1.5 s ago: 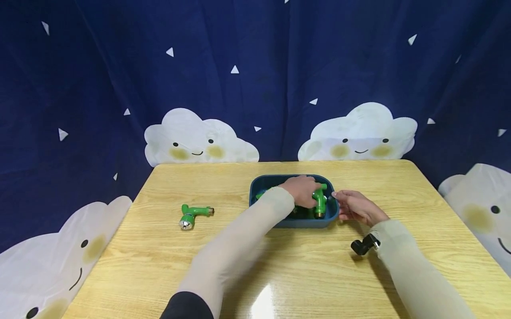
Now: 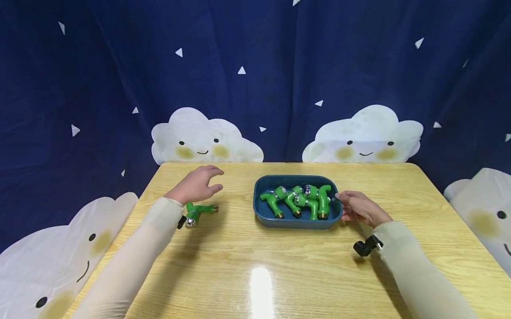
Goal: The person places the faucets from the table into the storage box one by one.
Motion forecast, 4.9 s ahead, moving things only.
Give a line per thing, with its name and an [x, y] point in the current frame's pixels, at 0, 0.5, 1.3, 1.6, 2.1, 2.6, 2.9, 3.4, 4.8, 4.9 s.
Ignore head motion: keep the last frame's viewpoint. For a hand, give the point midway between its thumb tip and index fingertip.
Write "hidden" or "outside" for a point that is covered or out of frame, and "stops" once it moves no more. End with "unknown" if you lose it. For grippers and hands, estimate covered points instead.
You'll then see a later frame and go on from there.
green faucet: [197, 212] [197, 212] [201, 211] [204, 210] [204, 208] [208, 206] [210, 208] [212, 209] [209, 206] [209, 206]
left hand: [225, 179] [211, 193] [212, 210] [206, 212] [209, 202] [215, 211] stops

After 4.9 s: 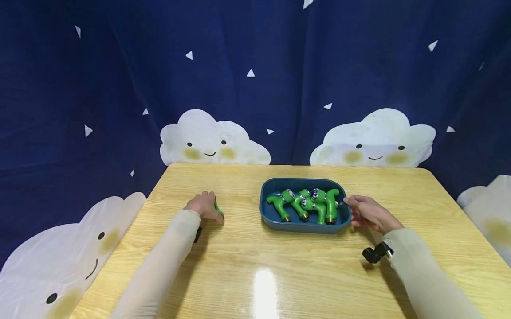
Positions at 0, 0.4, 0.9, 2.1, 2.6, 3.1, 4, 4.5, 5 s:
green faucet: [216, 207] [219, 205] [224, 200] [245, 189] [258, 186] [277, 190] [294, 195] [301, 198] [303, 204]
left hand: [221, 214] [225, 208] [230, 200] [251, 191] [265, 186] [284, 189] [300, 194] [306, 198] [306, 203]

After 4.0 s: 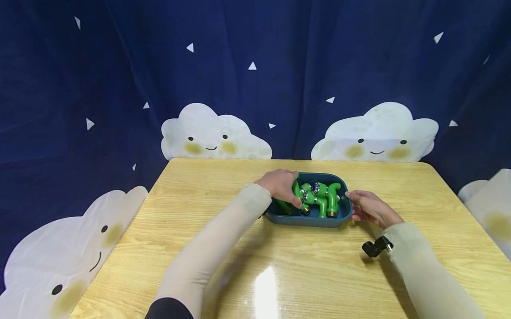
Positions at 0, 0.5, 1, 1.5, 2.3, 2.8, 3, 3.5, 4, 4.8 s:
green faucet: [296, 190] [304, 193] [307, 198] [304, 199] [299, 199] [293, 192] stops
left hand: [302, 188] [308, 193] [308, 197] [304, 197] [296, 194] [277, 181] [270, 188] [260, 199] [263, 208] [262, 208]

